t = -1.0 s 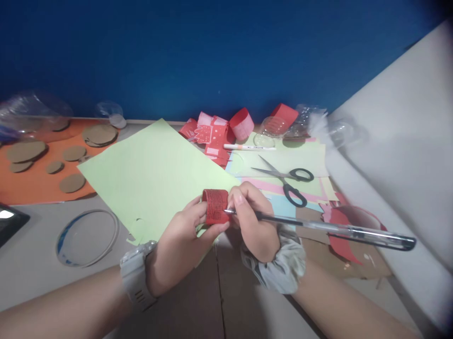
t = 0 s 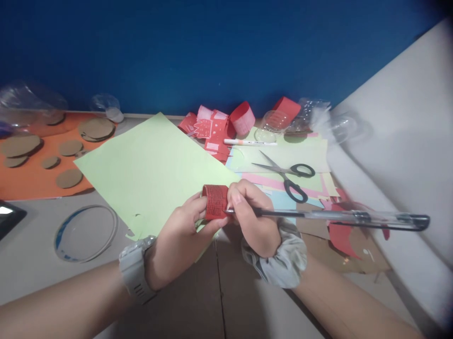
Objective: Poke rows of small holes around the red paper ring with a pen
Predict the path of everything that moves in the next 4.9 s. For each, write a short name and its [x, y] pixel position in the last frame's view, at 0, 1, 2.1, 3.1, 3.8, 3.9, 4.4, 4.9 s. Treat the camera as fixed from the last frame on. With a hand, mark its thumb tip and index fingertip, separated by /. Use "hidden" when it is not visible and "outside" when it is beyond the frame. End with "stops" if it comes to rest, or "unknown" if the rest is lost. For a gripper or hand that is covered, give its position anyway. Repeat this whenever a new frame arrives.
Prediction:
clear pen with black grip: [320, 216] [319, 217] [320, 228] [324, 226] [323, 225] [321, 226] [310, 223] [307, 237]
right hand: [231, 192]/[236, 211] [232, 193]/[237, 213] [230, 192]/[238, 213] [225, 197]/[239, 216] [224, 198]/[239, 216] [224, 197]/[239, 217] [249, 188]/[241, 208] [231, 180]/[230, 195]

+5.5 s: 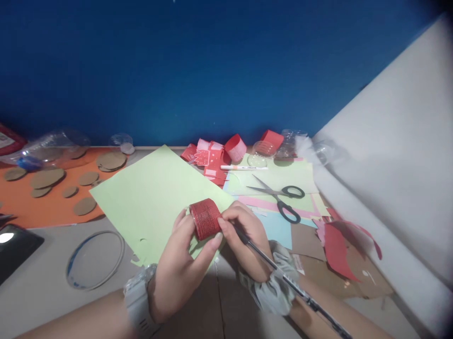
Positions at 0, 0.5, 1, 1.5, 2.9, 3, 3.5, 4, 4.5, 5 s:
red paper ring: [206, 218] [206, 207] [207, 209] [206, 208] [205, 216] [207, 219] [212, 222] stops
clear pen with black grip: [287, 279] [273, 280] [267, 285] [270, 273] [288, 272] [295, 275] [296, 244] [299, 246] [295, 247] [295, 246]
left hand: [216, 233]/[220, 220] [204, 220]/[216, 223] [207, 218]/[216, 220] [211, 219]/[221, 216] [209, 222]/[217, 230] [210, 224]/[217, 235] [217, 234]/[218, 244] [216, 232]/[219, 244] [215, 232]/[218, 242] [215, 231]/[217, 241]
right hand: [219, 217]/[220, 230] [218, 222]/[217, 222] [216, 218]/[218, 226] [229, 210]/[223, 211] [238, 213]/[227, 213] [235, 216]/[231, 226] [228, 210]/[230, 226] stops

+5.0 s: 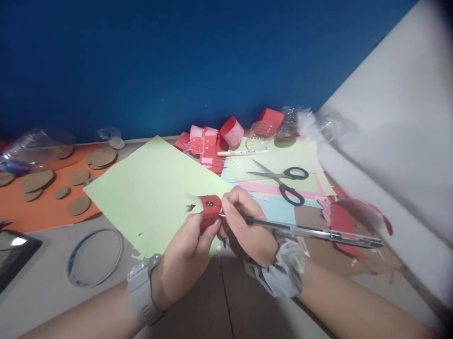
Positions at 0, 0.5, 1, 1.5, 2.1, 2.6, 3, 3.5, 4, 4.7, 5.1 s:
clear pen with black grip: [298, 229] [298, 229] [299, 229] [299, 224] [297, 224] [297, 221] [295, 238] [309, 253] [300, 239] [301, 232] [303, 233]
left hand: [214, 221]/[217, 230] [214, 223]/[215, 232] [214, 222]/[214, 233] [214, 222]/[213, 232] [215, 222]/[213, 232] [213, 224]/[218, 232] [203, 210]/[208, 231] [204, 215]/[212, 236] [210, 220]/[220, 231] stops
right hand: [223, 200]/[228, 216] [222, 200]/[228, 216] [222, 200]/[228, 216] [219, 202]/[228, 219] [219, 201]/[229, 219] [224, 198]/[228, 217] [219, 206]/[227, 220] [229, 208]/[230, 225] [227, 205]/[226, 221] [222, 202]/[228, 220] [222, 203]/[228, 220]

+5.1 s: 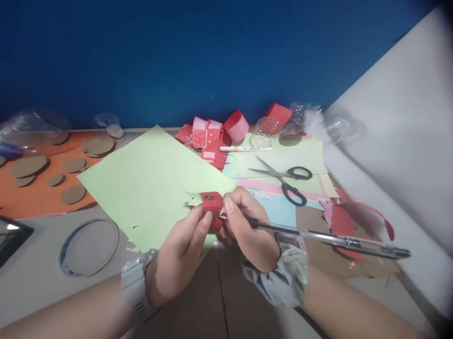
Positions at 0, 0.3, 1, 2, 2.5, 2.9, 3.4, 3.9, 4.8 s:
clear pen with black grip: [309, 234] [307, 239] [313, 245] [317, 252] [313, 247] [310, 244] [307, 239] [306, 253] [309, 253]
left hand: [211, 212]/[218, 226] [210, 213]/[217, 229] [212, 212]/[217, 229] [210, 212]/[216, 217] [208, 206]/[223, 226] [206, 205]/[220, 226] [207, 204]/[217, 217] stops
right hand: [224, 198]/[229, 217] [226, 198]/[228, 215] [224, 206]/[230, 222] [223, 207]/[232, 227] unknown

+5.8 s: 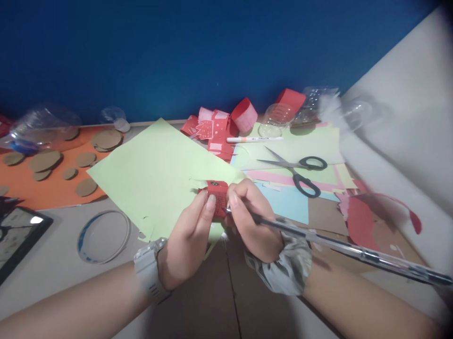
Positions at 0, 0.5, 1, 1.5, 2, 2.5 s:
clear pen with black grip: [329, 244] [329, 247] [330, 248] [317, 243] [313, 250] [323, 254]

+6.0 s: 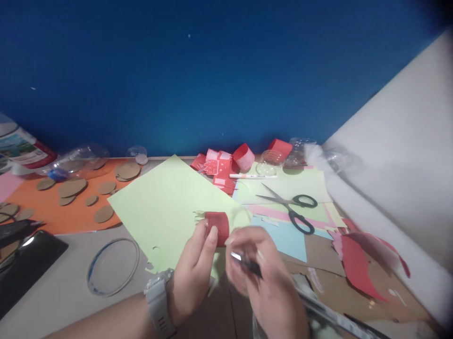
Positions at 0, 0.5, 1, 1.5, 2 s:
clear pen with black grip: [311, 301] [302, 252] [308, 263] [307, 258] [307, 253]
right hand: [247, 236]/[226, 244] [236, 218]/[237, 237] [235, 222]/[235, 236] stops

